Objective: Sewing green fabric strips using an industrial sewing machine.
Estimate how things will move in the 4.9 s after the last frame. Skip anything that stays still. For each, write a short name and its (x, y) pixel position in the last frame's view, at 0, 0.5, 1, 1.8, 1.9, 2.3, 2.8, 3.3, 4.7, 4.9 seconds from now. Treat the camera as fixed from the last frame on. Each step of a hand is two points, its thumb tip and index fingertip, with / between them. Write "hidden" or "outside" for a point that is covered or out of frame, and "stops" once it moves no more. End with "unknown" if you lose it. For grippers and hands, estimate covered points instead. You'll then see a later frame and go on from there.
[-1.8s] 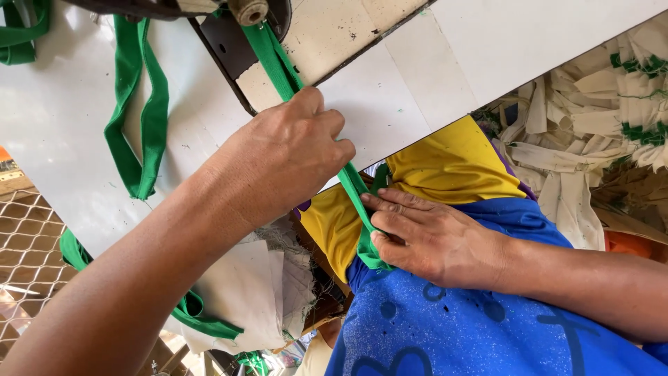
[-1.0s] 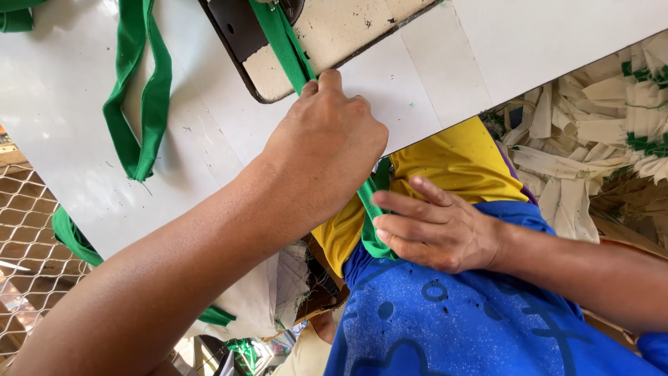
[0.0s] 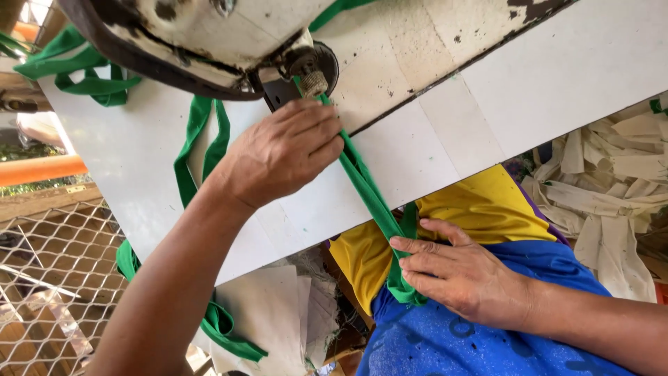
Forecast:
long folded green fabric strip: (361, 180) (363, 185) (360, 187) (373, 218) (367, 206) (361, 190) (361, 189) (360, 190) (354, 183) (349, 181)
left hand: (334, 139)/(340, 139) (327, 130)/(329, 147) (325, 143)/(351, 155) (359, 198)/(360, 210) (343, 189)/(368, 192) (333, 135)/(327, 148) (326, 129)/(316, 155) (327, 135)/(329, 150) (348, 145)/(329, 116) (337, 134)/(322, 109)
right hand: (412, 282)/(406, 278) (412, 286)/(405, 283) (406, 284)/(397, 282) (403, 289)/(397, 287) (402, 288)/(399, 286) (409, 287)/(399, 283) (405, 287)/(396, 283) (404, 288)/(397, 282) (396, 278)/(383, 268) (389, 265)/(379, 264)

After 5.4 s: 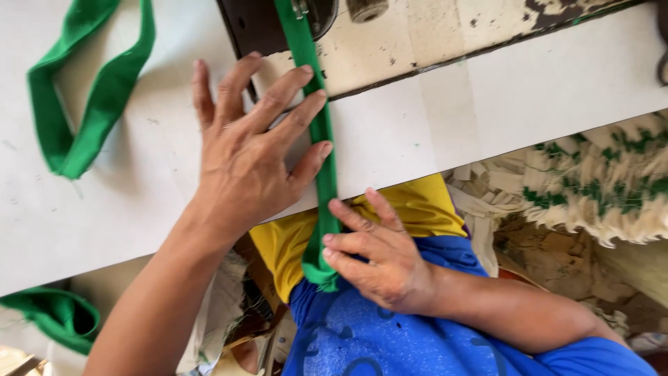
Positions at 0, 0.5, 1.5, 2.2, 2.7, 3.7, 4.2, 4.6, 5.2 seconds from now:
long folded green fabric strip: (325, 167) (326, 154) (335, 148) (333, 143) (329, 138) (325, 136) (322, 132) (316, 110) (322, 121)
left hand: (331, 138)/(323, 98) (318, 118)/(306, 82) (309, 75)/(312, 88) (309, 79)/(325, 71) (303, 90)/(318, 75) (309, 122)/(320, 93) (306, 122)/(314, 93) (304, 96)/(316, 70) (311, 126)/(318, 104)
right hand: (346, 271)/(326, 258) (350, 236)/(334, 229) (358, 238)/(346, 237) (376, 240)/(354, 236) (359, 225)/(346, 223) (351, 224)/(341, 216) (349, 201)/(330, 190) (332, 170)/(315, 153) (336, 148)/(327, 141)

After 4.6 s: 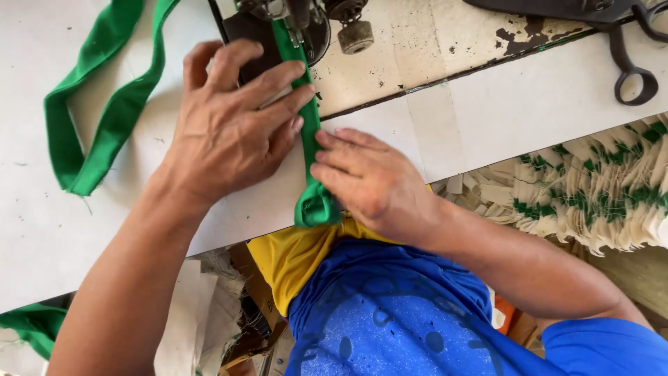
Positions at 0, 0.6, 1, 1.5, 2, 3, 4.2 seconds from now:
long folded green fabric strip: (311, 125) (317, 135) (308, 124) (324, 118) (321, 124) (311, 125) (323, 132)
left hand: (300, 113)/(310, 90) (307, 140)/(313, 120) (293, 68)/(292, 62) (300, 67)/(298, 82) (291, 98)/(307, 91) (299, 70)/(290, 88) (298, 64)/(290, 99)
right hand: (327, 181)/(310, 166) (331, 160)/(322, 153) (314, 154)/(312, 148) (337, 157)/(330, 150) (335, 168)/(327, 156) (336, 149)/(329, 164) (331, 168)/(330, 177)

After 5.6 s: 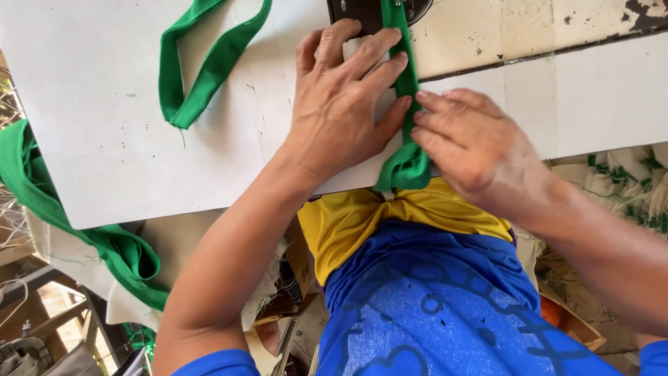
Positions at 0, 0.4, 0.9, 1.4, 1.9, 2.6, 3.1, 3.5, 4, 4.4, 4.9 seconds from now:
long folded green fabric strip: (408, 89) (397, 94) (405, 90) (399, 84) (396, 92) (396, 144) (411, 175) (414, 183) (406, 183) stops
left hand: (405, 94)/(399, 64) (397, 60)/(397, 30) (403, 72)/(405, 56) (406, 33)/(403, 32) (387, 15)/(391, 7) (391, 261)/(366, 206) (433, 267)/(420, 266) (419, 264)/(408, 250) (408, 230)/(405, 216) (430, 266)/(414, 224) (406, 245)/(394, 246)
right hand: (426, 139)/(411, 128) (412, 106)/(400, 101) (421, 95)/(410, 96) (420, 55)/(408, 60) (418, 33)/(401, 35) (390, 222)/(401, 223) (452, 229)/(439, 239) (423, 243)/(428, 247) (415, 263)/(426, 254) (420, 237)/(425, 238) (411, 258)/(424, 252)

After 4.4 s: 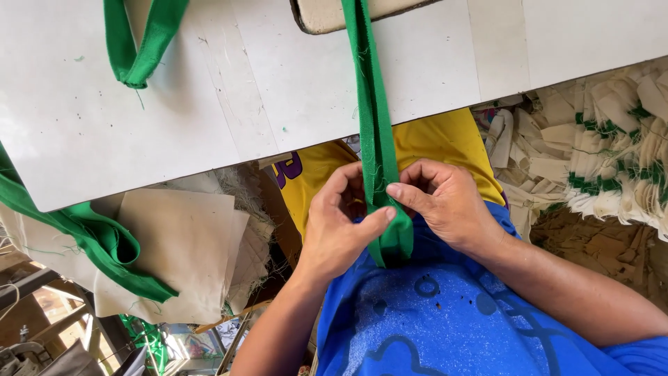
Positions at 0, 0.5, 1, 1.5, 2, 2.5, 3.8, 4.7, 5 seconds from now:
long folded green fabric strip: (377, 131) (373, 131) (378, 130) (379, 130) (370, 130) (375, 140) (374, 98) (369, 94) (377, 91)
left hand: (400, 212)/(382, 171) (375, 193)/(364, 196) (384, 204)/(373, 209) (387, 205)/(388, 206) (375, 205)/(374, 198) (339, 140)/(351, 131) (377, 40)/(345, 66) (349, 62)/(340, 74) (353, 56)/(339, 75)
right hand: (391, 187)/(398, 190) (384, 209)/(397, 203) (401, 198)/(394, 210) (393, 207)/(397, 218) (405, 216)/(382, 201) (389, 197)/(378, 186) (397, 182)/(405, 200) (403, 171)/(406, 184) (407, 173)/(411, 190)

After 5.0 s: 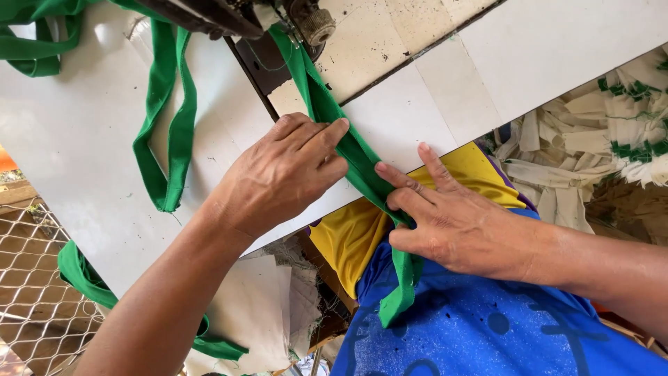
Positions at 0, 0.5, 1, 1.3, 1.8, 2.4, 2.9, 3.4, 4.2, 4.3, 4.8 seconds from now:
long folded green fabric strip: (360, 167) (368, 170) (378, 179) (381, 182) (381, 187) (372, 177) (362, 180) (365, 184) (352, 167) stops
left hand: (330, 150)/(322, 169) (339, 144)/(329, 159) (321, 140)/(334, 157) (350, 141)/(345, 158) (347, 147)/(350, 167) (359, 155)/(328, 121) (342, 136)/(322, 99) (343, 148)/(335, 109) (310, 102)/(327, 96) (334, 127)/(349, 136) (336, 102)/(339, 99)
right hand: (409, 226)/(417, 241) (413, 233)/(414, 244) (416, 231)/(413, 234) (420, 238)/(407, 235) (413, 231)/(406, 234) (417, 254)/(404, 247) (401, 248)/(389, 247) (407, 249)/(391, 247) (380, 214)/(373, 219) stops

